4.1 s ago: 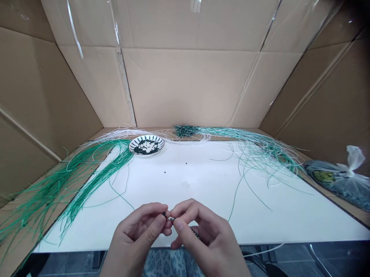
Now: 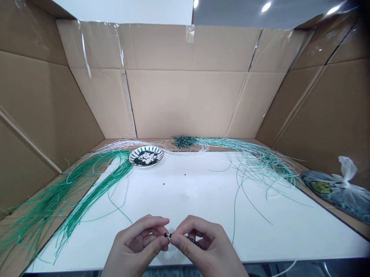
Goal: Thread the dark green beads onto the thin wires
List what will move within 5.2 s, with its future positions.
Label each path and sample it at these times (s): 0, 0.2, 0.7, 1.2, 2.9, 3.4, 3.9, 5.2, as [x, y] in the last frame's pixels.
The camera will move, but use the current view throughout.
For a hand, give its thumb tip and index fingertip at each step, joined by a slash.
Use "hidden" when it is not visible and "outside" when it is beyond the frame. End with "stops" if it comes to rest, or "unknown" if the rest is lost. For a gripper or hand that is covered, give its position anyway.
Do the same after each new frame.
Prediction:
thin wires strung with dark green beads: [191, 240] [193, 241] [169, 231] [187, 234] [179, 218] [180, 220] [181, 222] [195, 251]
right hand: [166, 233]/[168, 244] [166, 235]/[168, 244] [178, 215]/[171, 219] [170, 224]/[171, 234] unknown

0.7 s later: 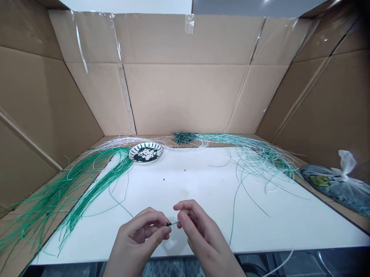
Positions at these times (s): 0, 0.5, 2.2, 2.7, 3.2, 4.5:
thin wires strung with dark green beads: [169, 224] [187, 227] [179, 212] [180, 214] [181, 216] [194, 243]
left hand: [173, 225]/[169, 229] [172, 223]/[174, 225] [158, 201]/[153, 200] unknown
right hand: [178, 209]/[172, 213] [170, 217]/[171, 227] unknown

